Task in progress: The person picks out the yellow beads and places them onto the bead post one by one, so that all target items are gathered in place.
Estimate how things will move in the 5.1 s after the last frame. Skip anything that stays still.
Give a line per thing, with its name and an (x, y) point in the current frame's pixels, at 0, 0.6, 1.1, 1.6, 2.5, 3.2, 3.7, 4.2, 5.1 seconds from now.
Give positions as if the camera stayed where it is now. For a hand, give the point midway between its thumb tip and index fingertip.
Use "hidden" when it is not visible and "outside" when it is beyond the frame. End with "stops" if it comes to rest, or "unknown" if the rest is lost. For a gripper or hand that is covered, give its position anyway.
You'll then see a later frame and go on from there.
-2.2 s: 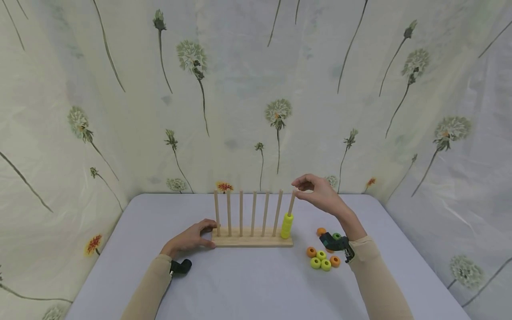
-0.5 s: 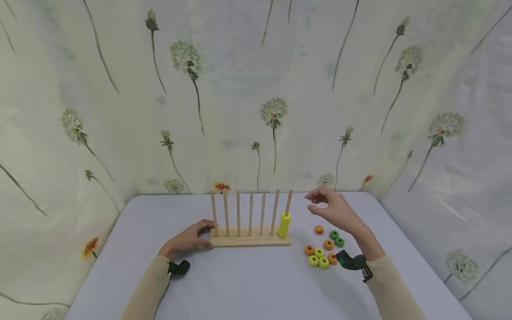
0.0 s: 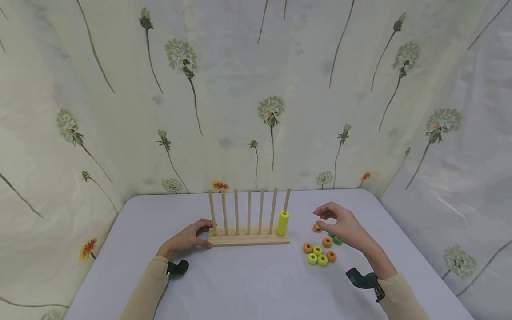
yellow bead: (322, 260) (322, 260) (322, 260) (322, 260) (322, 260) (322, 260) (322, 260) (323, 259) (319, 250)
right hand: (324, 217) (330, 238) (331, 250) (332, 259) (332, 254) (330, 256) (329, 256) (330, 255) (326, 244)

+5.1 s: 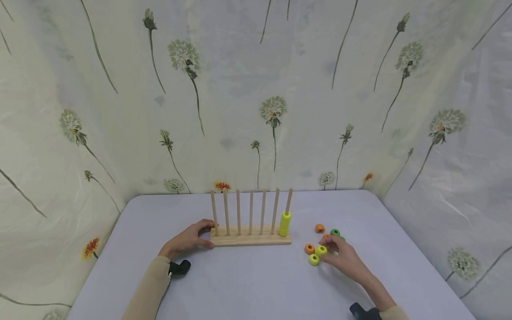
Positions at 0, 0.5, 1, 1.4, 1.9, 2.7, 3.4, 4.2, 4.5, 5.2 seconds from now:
yellow bead: (322, 251) (314, 239) (308, 228) (307, 215) (305, 199) (300, 186) (295, 185) (292, 187) (292, 187) (287, 211)
right hand: (328, 245) (322, 235) (317, 224) (314, 213) (312, 197) (307, 185) (302, 184) stops

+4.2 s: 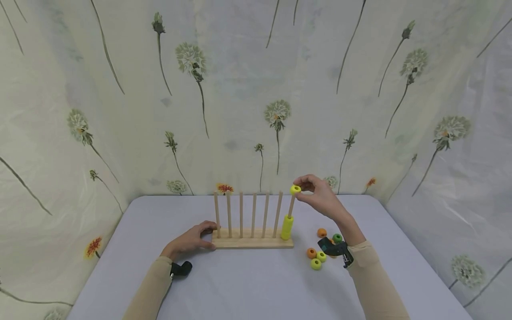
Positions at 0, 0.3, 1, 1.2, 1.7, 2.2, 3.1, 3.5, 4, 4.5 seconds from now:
yellow bead: (295, 190) (295, 190) (290, 214) stops
right hand: (303, 188) (303, 189) (303, 190) (303, 190) (304, 190) (312, 194) (326, 225) (330, 236) (331, 244) (330, 246)

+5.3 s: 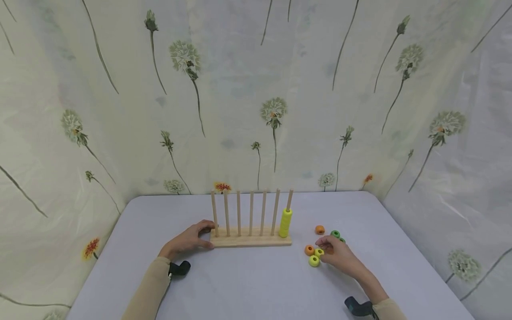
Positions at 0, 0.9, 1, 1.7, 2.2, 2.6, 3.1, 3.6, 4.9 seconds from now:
yellow bead: (319, 252) (318, 255) (318, 255) (320, 255) (321, 254) (322, 252) (322, 242) (321, 233) (310, 208)
right hand: (326, 247) (323, 249) (323, 249) (325, 251) (325, 250) (327, 247) (327, 239) (326, 230) (315, 207)

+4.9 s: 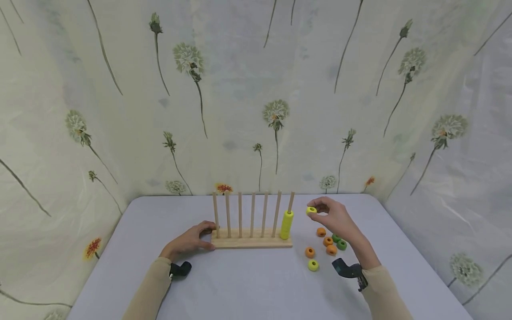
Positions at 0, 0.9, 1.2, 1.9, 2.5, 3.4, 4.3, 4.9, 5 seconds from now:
yellow bead: (311, 210) (304, 192) (302, 188) (296, 187) (294, 186) (290, 209) stops
right hand: (316, 209) (309, 193) (307, 188) (301, 186) (300, 186) (299, 188) (302, 188) (309, 197) (310, 200)

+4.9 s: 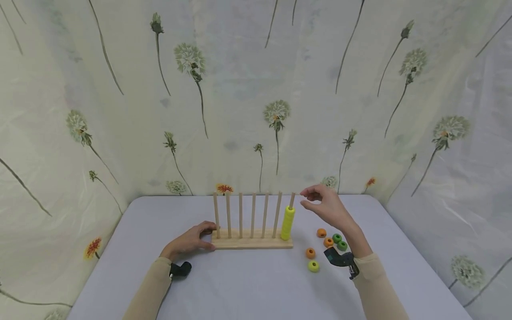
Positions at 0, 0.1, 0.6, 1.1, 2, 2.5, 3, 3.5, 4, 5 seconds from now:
yellow bead: (314, 266) (314, 266) (314, 266) (314, 266) (314, 266) (314, 266) (313, 266) (314, 266) (314, 265) (317, 252)
right hand: (310, 197) (311, 200) (317, 214) (323, 228) (324, 252) (320, 258) (319, 261) (319, 262) (320, 261) (322, 248)

